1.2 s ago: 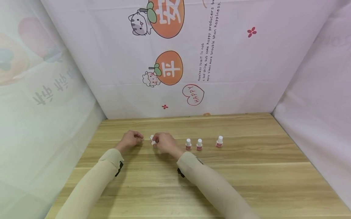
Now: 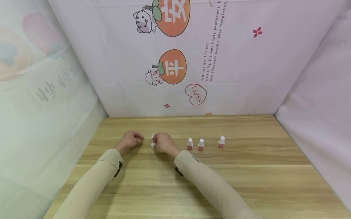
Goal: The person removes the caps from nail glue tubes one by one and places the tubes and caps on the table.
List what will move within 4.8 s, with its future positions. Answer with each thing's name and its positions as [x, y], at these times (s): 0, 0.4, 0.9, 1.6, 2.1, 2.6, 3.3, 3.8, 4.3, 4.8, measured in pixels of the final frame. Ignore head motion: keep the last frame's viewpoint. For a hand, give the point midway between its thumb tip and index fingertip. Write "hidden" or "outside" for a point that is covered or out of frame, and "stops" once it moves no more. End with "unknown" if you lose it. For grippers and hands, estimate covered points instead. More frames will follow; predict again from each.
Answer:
left hand: [146, 141] [147, 142] [147, 145] [148, 149] [149, 153] [152, 155] [156, 156] [161, 155] [165, 154] [170, 154]
right hand: [157, 146] [158, 145] [163, 145] [166, 146] [167, 147] [170, 148] [173, 149] [176, 149] [178, 149] [182, 148]

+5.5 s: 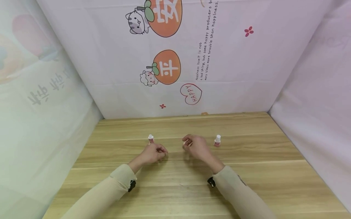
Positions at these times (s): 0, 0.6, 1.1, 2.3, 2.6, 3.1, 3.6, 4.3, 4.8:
pink-labeled nail glue bottle: [187, 146] [187, 146] [186, 146] [184, 147] [183, 147] [180, 149] [177, 150] stops
white nail glue cap: [187, 140] [187, 140] [186, 140] [184, 142] [183, 142] [180, 144] [177, 145] stops
left hand: [170, 154] [172, 153] [173, 154] [173, 154] [174, 153] [175, 153] stops
right hand: [186, 144] [190, 141] [190, 140] [187, 143] [186, 143] [183, 145] [180, 146] stops

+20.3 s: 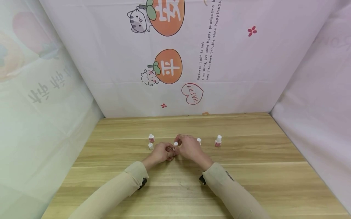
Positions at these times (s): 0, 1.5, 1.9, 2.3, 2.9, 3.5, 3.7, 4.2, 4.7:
pink-labeled nail glue bottle: [175, 150] [175, 150] [175, 148] [175, 146] [175, 143] [176, 140] stops
white nail glue cap: [176, 144] [180, 136] [182, 136] [183, 136] [185, 138] stops
left hand: [178, 152] [178, 152] [177, 150] [177, 148] [178, 145] [178, 142] stops
right hand: [179, 145] [182, 136] [183, 137] [185, 137] [186, 139] stops

